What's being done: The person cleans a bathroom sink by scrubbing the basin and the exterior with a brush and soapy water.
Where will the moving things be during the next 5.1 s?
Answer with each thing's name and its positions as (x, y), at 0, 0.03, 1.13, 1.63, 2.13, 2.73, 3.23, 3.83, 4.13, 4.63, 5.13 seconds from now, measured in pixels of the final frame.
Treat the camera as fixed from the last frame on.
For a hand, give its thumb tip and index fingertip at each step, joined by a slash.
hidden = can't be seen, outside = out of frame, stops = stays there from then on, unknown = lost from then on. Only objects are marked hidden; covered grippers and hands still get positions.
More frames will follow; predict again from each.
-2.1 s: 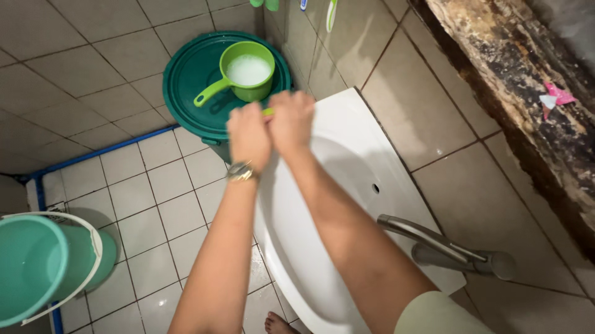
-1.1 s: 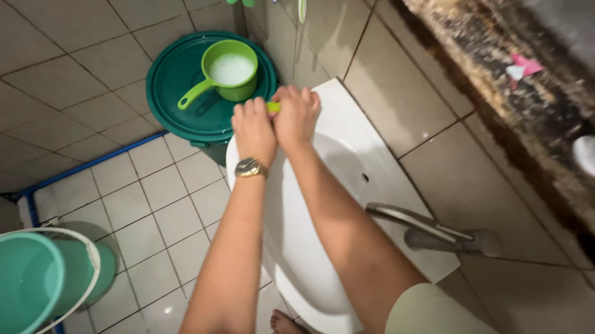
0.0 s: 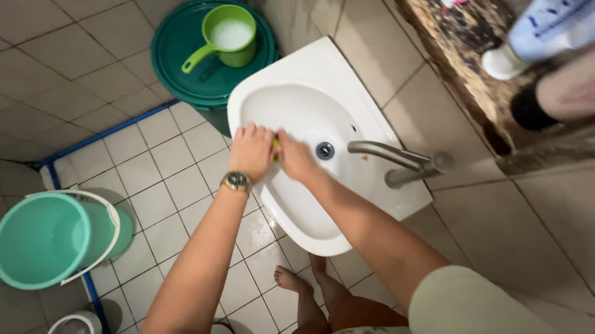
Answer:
yellow-green scrub brush: (276, 149) (279, 157) (309, 192) (291, 165) (284, 154) (290, 141) (281, 139) (281, 135) (300, 122) (308, 142) (300, 145)
left hand: (279, 147)/(270, 140) (284, 154)/(274, 146) (308, 184)/(299, 182) (295, 148)/(296, 150) (296, 146)/(286, 146) (297, 140)/(296, 131) (293, 138)/(293, 131) (276, 138)/(283, 131) (298, 120)/(295, 114) (308, 134)/(306, 133) (299, 142)/(298, 138)
right hand: (279, 148)/(279, 138) (282, 156)/(282, 145) (307, 182)/(313, 179) (305, 157)/(304, 159) (302, 153)/(303, 152) (308, 141)/(309, 140) (301, 140)/(303, 138) (282, 140)/(287, 140) (295, 123)/(298, 124) (305, 143)/(312, 144) (297, 144)/(303, 144)

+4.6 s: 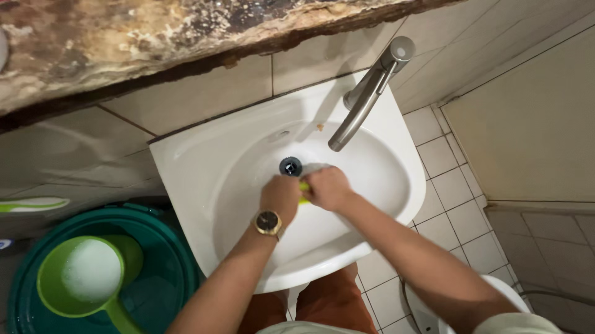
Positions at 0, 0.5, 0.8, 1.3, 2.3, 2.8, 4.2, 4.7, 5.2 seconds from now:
yellow-green scrub brush: (304, 192) (306, 202) (279, 222) (282, 199) (294, 207) (294, 209) (297, 200) (269, 249) (318, 232)
left hand: (294, 190)/(291, 192) (301, 202)/(295, 203) (279, 214)/(271, 208) (272, 203)/(274, 193) (286, 206)/(286, 199) (285, 208)/(284, 202) (290, 203)/(293, 189) (258, 258)/(262, 236) (306, 231)/(308, 208)
right hand: (305, 196)/(306, 188) (306, 206)/(306, 198) (281, 219)/(284, 214) (284, 201)/(286, 192) (298, 201)/(297, 199) (298, 205)/(298, 202) (303, 193)/(304, 192) (276, 244)/(276, 241) (321, 228)/(326, 223)

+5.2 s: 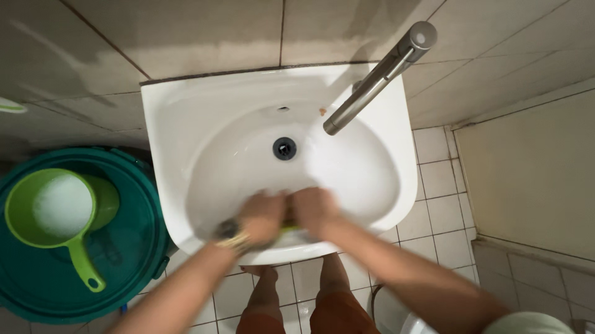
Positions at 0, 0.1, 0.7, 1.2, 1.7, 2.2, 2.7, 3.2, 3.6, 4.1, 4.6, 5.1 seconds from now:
yellow-green scrub brush: (289, 219) (243, 228) (280, 188) (120, 151) (113, 135) (145, 128) (203, 118) (206, 133) (209, 109) (210, 97) (211, 99) (245, 206)
green plastic water dipper: (57, 210) (57, 210) (57, 210) (41, 218) (52, 215) (2, 220) (59, 177) (73, 169) (104, 159) (130, 156) (134, 150) (149, 187)
left hand: (276, 215)/(283, 192) (231, 237)/(239, 210) (256, 192)/(266, 176) (58, 236)/(3, 256) (64, 239)/(85, 246) outside (31, 259)/(55, 260) (40, 262)/(73, 255) (75, 273)/(101, 266) (106, 283)/(122, 236) (122, 291)/(126, 247) (122, 331)/(127, 281)
right hand: (294, 215)/(300, 212) (260, 222)/(261, 220) (288, 184)/(289, 185) (142, 148)/(125, 127) (137, 129)/(124, 120) (165, 156)/(160, 116) (195, 143)/(214, 102) (206, 155)/(216, 110) (208, 133)/(219, 86) (215, 129)/(219, 80) (220, 137)/(222, 86) (241, 225)/(254, 198)

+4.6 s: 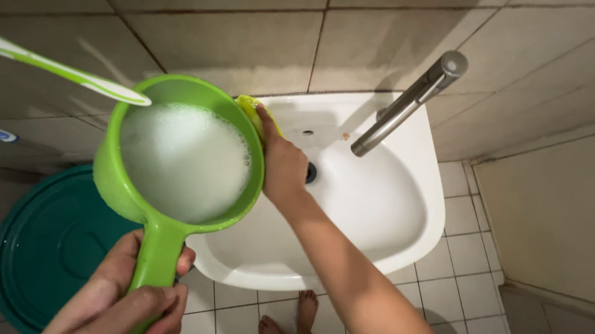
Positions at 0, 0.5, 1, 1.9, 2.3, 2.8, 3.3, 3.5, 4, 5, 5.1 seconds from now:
yellow-green scrub brush: (255, 116) (278, 221) (328, 219) hidden hidden hidden hidden (306, 238) (302, 235) (369, 200) (374, 198)
green plastic water dipper: (181, 160) (191, 199) (245, 212) (328, 180) (330, 176) (304, 192) (318, 198) (303, 202) (292, 217) (392, 285) (405, 295)
left hand: (162, 294)/(168, 251) outside/(163, 288) (208, 284)/(223, 297) (286, 256)/(265, 226) (277, 249)/(259, 219) (231, 270)/(221, 244) (248, 267)/(242, 230) (235, 277)/(231, 249) (218, 295)/(215, 254) outside/(297, 314) outside/(313, 317)
right hand: (259, 152)/(266, 104) (274, 239)/(286, 214) (323, 236)/(334, 221) (291, 221)/(288, 198) (299, 222)/(302, 213) (302, 216)/(298, 208) (301, 221)/(290, 209) (308, 245)/(305, 224) (294, 245)/(296, 226) (362, 210)/(368, 202) (349, 212)/(353, 201)

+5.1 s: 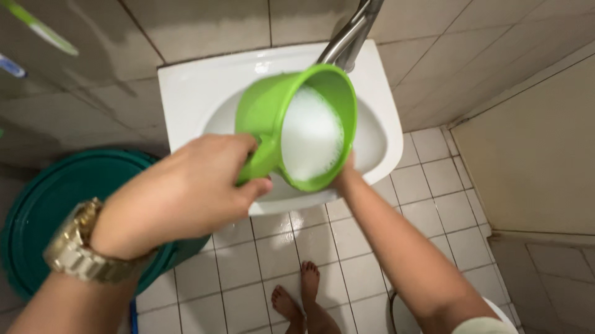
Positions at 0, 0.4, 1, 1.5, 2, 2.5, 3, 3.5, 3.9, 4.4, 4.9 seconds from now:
yellow-green scrub brush: (327, 133) (352, 116) (329, 146) (346, 106) (312, 140) (289, 121) (293, 91) (297, 89) (288, 98) (285, 95) (223, 163)
green plastic water dipper: (296, 128) (287, 127) (254, 98) (248, 103) (234, 98) (211, 70) (179, 40) (164, 53) (144, 52) (160, 55) (111, 48)
left hand: (270, 188)/(245, 179) (226, 179)/(237, 183) (227, 162)/(227, 164) (225, 164)/(224, 164) (221, 167)/(211, 166) (211, 155)/(188, 148) (182, 133)/(183, 126) (167, 145)/(161, 142) (161, 140)/(151, 134) (176, 137)/(156, 130) (116, 143)/(113, 136)
right hand: (311, 155)/(315, 146) (358, 130)/(348, 110) (336, 152)/(332, 141) (350, 117)/(344, 99) (309, 154)/(313, 136) (280, 137)/(277, 117) (300, 106)/(282, 93) (308, 101)/(280, 87) (297, 105)/(276, 97) (294, 108)/(275, 97) (222, 167)/(222, 149)

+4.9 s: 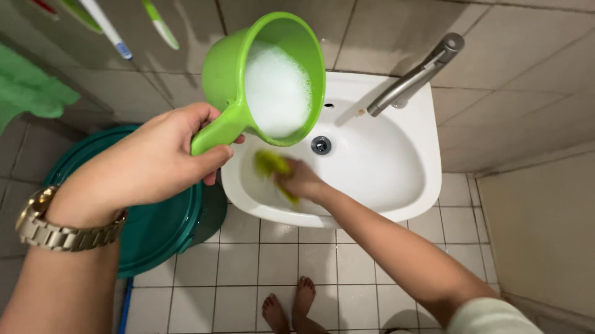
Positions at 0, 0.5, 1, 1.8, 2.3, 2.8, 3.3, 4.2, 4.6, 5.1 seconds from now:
yellow-green scrub brush: (275, 173) (254, 161) (267, 113) (207, 120) (218, 116) (208, 120) hidden hidden hidden (194, 174)
green plastic water dipper: (266, 81) (238, 73) (155, 121) (140, 173) (130, 173) stops
left hand: (237, 152)/(229, 143) (207, 146)/(207, 133) (114, 185)/(125, 182) (132, 214)/(142, 217) (169, 149)/(152, 116) (190, 110)/(200, 115) (213, 136)/(219, 128) (202, 110)/(198, 98) (203, 112)/(204, 103) (185, 173)/(194, 169)
right hand: (275, 177)/(276, 159) (260, 177)/(256, 151) (266, 117)/(266, 101) (211, 121)/(212, 103) (195, 126)/(195, 120) (200, 122)/(201, 108) (195, 120)/(197, 113) (193, 100)/(193, 90) (193, 107)/(191, 88) (191, 163)/(184, 157)

